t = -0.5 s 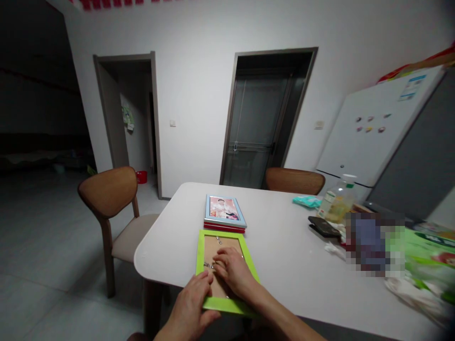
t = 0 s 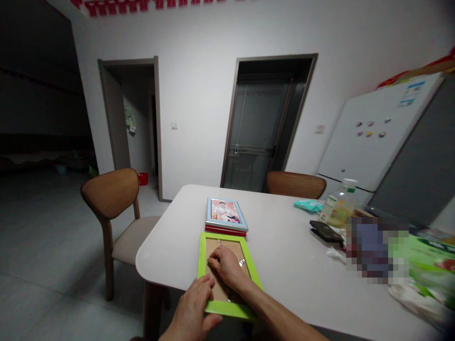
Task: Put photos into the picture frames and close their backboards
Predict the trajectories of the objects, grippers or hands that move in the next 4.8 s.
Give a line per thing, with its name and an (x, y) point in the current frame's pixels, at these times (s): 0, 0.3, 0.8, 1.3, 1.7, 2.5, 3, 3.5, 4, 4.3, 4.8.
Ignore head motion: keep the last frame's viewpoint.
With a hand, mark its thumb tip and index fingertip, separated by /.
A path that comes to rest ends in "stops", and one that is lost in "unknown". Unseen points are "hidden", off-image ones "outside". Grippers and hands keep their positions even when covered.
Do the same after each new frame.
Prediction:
lime green picture frame: (227, 273) (228, 271) (228, 267) (228, 269) (228, 268) (227, 268) (231, 269) (233, 265) (238, 272) stops
brown backboard with stand: (226, 271) (226, 271) (227, 266) (228, 266) (228, 260) (171, 254) (166, 256) stops
blue photo of woman in pale dress: hidden hidden hidden hidden hidden (224, 262) (230, 266) (232, 260) (203, 259) (206, 264) (209, 266)
left hand: (214, 319)/(218, 285) (215, 317)/(217, 281) (216, 309)/(218, 278) (215, 309)/(218, 282) (213, 287)/(210, 260) (159, 251)/(158, 244) (205, 278)/(208, 260) (249, 287)/(247, 256) (186, 264)/(185, 251) (186, 277)/(187, 263) (192, 286)/(195, 268)
right hand: (213, 257)/(211, 261) (223, 242)/(220, 244) (231, 272)/(222, 266) (230, 280)/(224, 267) (234, 268)/(228, 257) (229, 274)/(225, 263) (249, 264)/(247, 249) (249, 249)/(255, 234) (261, 262)/(261, 250) (263, 264)/(262, 255) (263, 265)/(262, 256)

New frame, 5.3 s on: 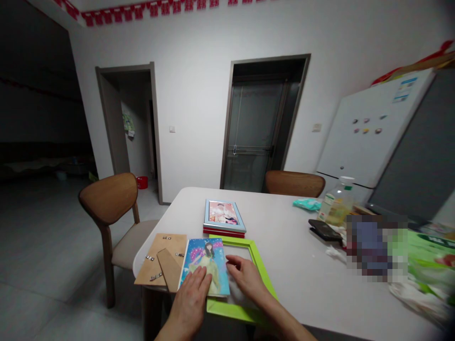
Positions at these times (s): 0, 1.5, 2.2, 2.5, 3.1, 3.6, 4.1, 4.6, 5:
brown backboard with stand: (164, 260) (164, 260) (165, 262) (171, 258) (235, 272) stops
blue photo of woman in pale dress: (206, 267) (239, 272) (236, 274) (236, 274) hidden hidden hidden hidden hidden
left hand: (198, 293)/(212, 275) (226, 312)/(227, 289) (154, 291)/(159, 265) (161, 285)/(166, 264) (230, 304)/(232, 295) (230, 321)/(228, 297) (226, 314)/(225, 296) (226, 314)/(225, 291) (225, 316)/(223, 285)
right hand: (229, 263)/(223, 257) (245, 254)/(244, 253) (182, 275)/(184, 260) (179, 278)/(179, 259) (256, 295)/(244, 280) (248, 291)/(240, 280) (240, 305)/(232, 303) (250, 265)/(245, 267) (248, 266)/(243, 270)

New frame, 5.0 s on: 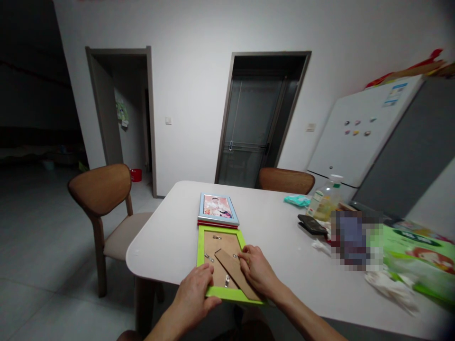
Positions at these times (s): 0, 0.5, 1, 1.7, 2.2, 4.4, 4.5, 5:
lime green picture frame: (225, 262) (223, 260) (223, 264) (224, 264) (234, 242) (286, 256) stops
brown backboard with stand: (225, 260) (223, 258) (222, 262) (223, 262) (230, 240) hidden hidden hidden
light blue picture frame: (218, 208) (218, 208) (218, 208) (218, 208) (218, 208) (217, 206) (217, 206) (206, 218)
pink photo of person in white: (218, 207) (218, 207) (218, 207) (218, 207) (218, 207) (217, 206) (217, 206) (210, 218)
left hand: (217, 303)/(216, 275) (217, 303)/(217, 279) (215, 308)/(214, 273) (230, 317)/(227, 278) (233, 276)/(232, 260) (228, 267)/(226, 258) (215, 252)/(211, 250) (214, 243)/(208, 228)
right hand: (240, 257)/(235, 261) (211, 261)/(210, 266) (217, 235)/(218, 239) (222, 230)/(222, 233) unknown

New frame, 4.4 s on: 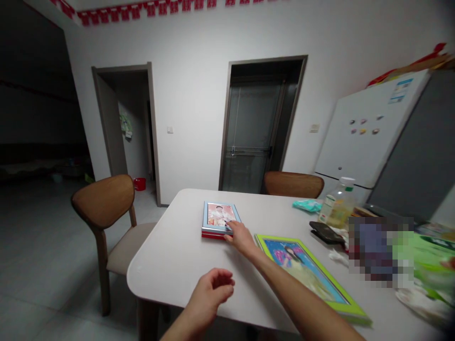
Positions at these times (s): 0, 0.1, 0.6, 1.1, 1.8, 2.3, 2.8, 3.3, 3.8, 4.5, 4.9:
light blue picture frame: (221, 217) (221, 217) (208, 234) (230, 282) (230, 284) (228, 285) (227, 282) (226, 281) stops
pink photo of person in white: (221, 216) (221, 216) (212, 232) hidden hidden hidden hidden hidden hidden hidden hidden
left hand: (235, 289)/(233, 277) (220, 270)/(217, 266) (218, 260)/(211, 242) (243, 323)/(251, 304) outside/(224, 317) (222, 338)/(222, 313) (221, 337)/(222, 310) (220, 337)/(221, 298) (217, 339)/(219, 297) (216, 336)/(218, 297) (215, 331)/(219, 301)
right hand: (235, 232)/(235, 226) (223, 231)/(224, 225) (222, 270)/(218, 254) (254, 275)/(249, 258) (252, 278)/(245, 268) (245, 272)/(239, 263) (228, 304)/(222, 303) (208, 275)/(206, 275) (218, 256)/(216, 255) (227, 263)/(224, 257) (234, 293)/(231, 273)

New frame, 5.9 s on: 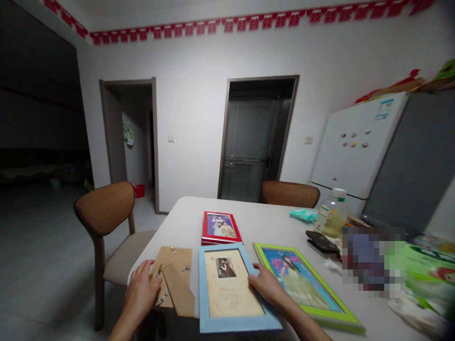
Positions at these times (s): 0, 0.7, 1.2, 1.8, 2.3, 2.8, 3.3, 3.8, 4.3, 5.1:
brown backboard with stand: (171, 277) (166, 277) (166, 277) (166, 277) (166, 277) (166, 277) (166, 277) (169, 275) (217, 285) (229, 284)
pink photo of person in white: (231, 283) (204, 265) (195, 281) (193, 270) (230, 277) (233, 284) (231, 287) (232, 287) (232, 287) hidden
left hand: (160, 277)/(159, 262) (194, 272)/(196, 253) (176, 297)/(176, 283) (191, 290)/(200, 269) (206, 284)/(198, 267) (221, 329)/(219, 298) (216, 330)/(217, 300) (153, 308)/(159, 284) (214, 319)/(215, 293) (227, 337)/(224, 312)
right hand: (252, 277)/(248, 262) (253, 274)/(252, 259) (255, 282)/(254, 278) (209, 262)/(211, 248) (242, 268)/(237, 254) (243, 269)/(236, 258) (239, 271)/(241, 268) (172, 310)/(175, 283) (246, 308)/(229, 284) (246, 289)/(239, 281)

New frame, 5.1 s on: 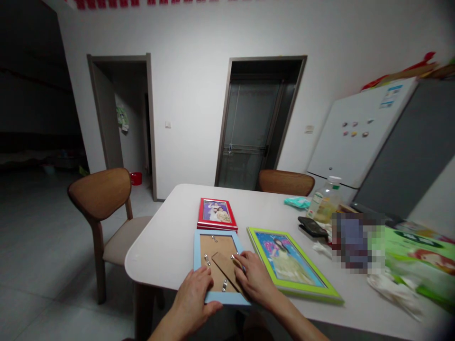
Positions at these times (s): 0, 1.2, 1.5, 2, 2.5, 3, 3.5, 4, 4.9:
light blue picture frame: (223, 265) (220, 265) (221, 267) (220, 265) (220, 267) (220, 269) (219, 256) (258, 239) (287, 256)
brown backboard with stand: (222, 263) (218, 263) (220, 264) (217, 262) (218, 265) (218, 267) (222, 254) hidden hidden
pink photo of person in white: hidden hidden hidden hidden hidden hidden hidden (260, 236) (289, 253)
left hand: (218, 309)/(216, 288) (215, 307)/(212, 282) (214, 308)/(212, 290) (214, 309)/(210, 292) (213, 310)/(211, 284) (223, 322)/(221, 284) (226, 291)/(228, 276) (255, 256)/(241, 232) (230, 261)/(224, 244)
right hand: (238, 269)/(232, 261) (227, 294)/(217, 292) (211, 264)/(206, 266) (206, 266)/(202, 269) (214, 239)/(214, 243) (214, 234)/(216, 237) (244, 237)/(239, 236) (274, 243)/(269, 234) (258, 234)/(255, 227)

